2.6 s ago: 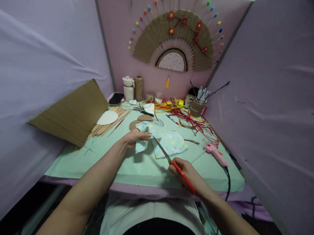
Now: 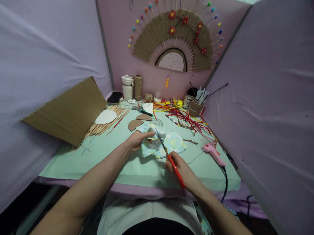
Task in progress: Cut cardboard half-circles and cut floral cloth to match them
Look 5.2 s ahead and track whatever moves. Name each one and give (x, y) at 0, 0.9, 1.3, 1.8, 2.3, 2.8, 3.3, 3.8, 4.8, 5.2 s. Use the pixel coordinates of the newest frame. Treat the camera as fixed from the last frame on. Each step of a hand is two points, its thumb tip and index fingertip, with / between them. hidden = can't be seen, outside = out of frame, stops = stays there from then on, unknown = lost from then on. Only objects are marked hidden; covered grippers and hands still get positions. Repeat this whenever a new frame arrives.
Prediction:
left hand: (157, 133)/(156, 130) (158, 137)/(157, 133) (158, 136)/(157, 132) (158, 139)/(158, 135) (157, 135)/(156, 134) (157, 138)/(158, 133) (158, 140)/(158, 134) (157, 142)/(158, 134) (158, 142)/(159, 134) (156, 135)/(156, 135)
right hand: (163, 161)/(170, 163) (165, 159)/(172, 165) (166, 161)/(170, 165) (165, 161)/(172, 165) (166, 163)/(174, 165) (168, 166)/(173, 166) (168, 167)/(173, 164) (168, 168)/(174, 167) (169, 168)/(174, 166) (171, 166)/(177, 165)

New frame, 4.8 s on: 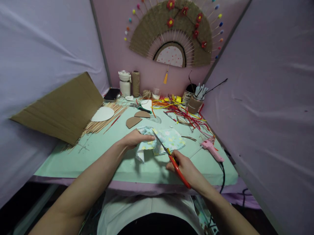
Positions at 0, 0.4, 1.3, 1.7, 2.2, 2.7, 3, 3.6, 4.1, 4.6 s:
left hand: (156, 139)/(157, 131) (155, 132)/(154, 132) (156, 137)/(156, 132) (156, 140)/(156, 134) (156, 139)/(156, 135) (156, 134)/(154, 134) (157, 136)/(156, 134) (157, 138)/(157, 136) (157, 138)/(157, 136) (157, 141)/(159, 136)
right hand: (168, 164)/(173, 163) (169, 163)/(175, 162) (161, 167)/(172, 160) (160, 168)/(172, 160) (163, 164)/(173, 161) (168, 164)/(174, 162) (168, 167)/(173, 161) (165, 164)/(173, 161) (167, 166)/(173, 162) (168, 167)/(173, 162)

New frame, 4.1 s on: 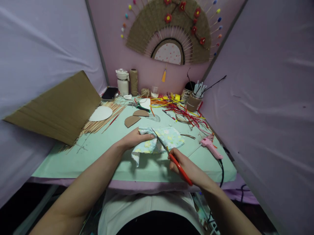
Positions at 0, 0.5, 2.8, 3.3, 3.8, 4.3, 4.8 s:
red-handled scissors: (170, 154) (169, 154) (151, 125) (152, 127) stops
small floral cloth piece: (145, 143) (145, 145) (134, 119) (134, 121) stops
left hand: (155, 137)/(156, 134) (156, 139)/(158, 135) (141, 111)/(139, 112) (141, 113)/(139, 113) (142, 114)/(138, 113) (143, 115)/(140, 114) (143, 116)/(140, 115)
right hand: (166, 164)/(173, 161) (167, 165)/(172, 161) (153, 125)/(151, 133) (149, 132)/(152, 133) stops

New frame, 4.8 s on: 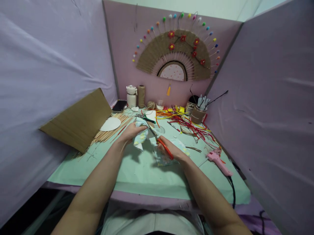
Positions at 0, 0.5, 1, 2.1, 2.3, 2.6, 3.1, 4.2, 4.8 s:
left hand: (149, 128)/(147, 126) (149, 128)/(148, 127) (149, 129)/(147, 128) (147, 124)/(143, 124) (147, 125)/(144, 122) (150, 129)/(148, 124) (151, 129)/(149, 130) (150, 131)/(148, 132) (149, 133)/(146, 135)

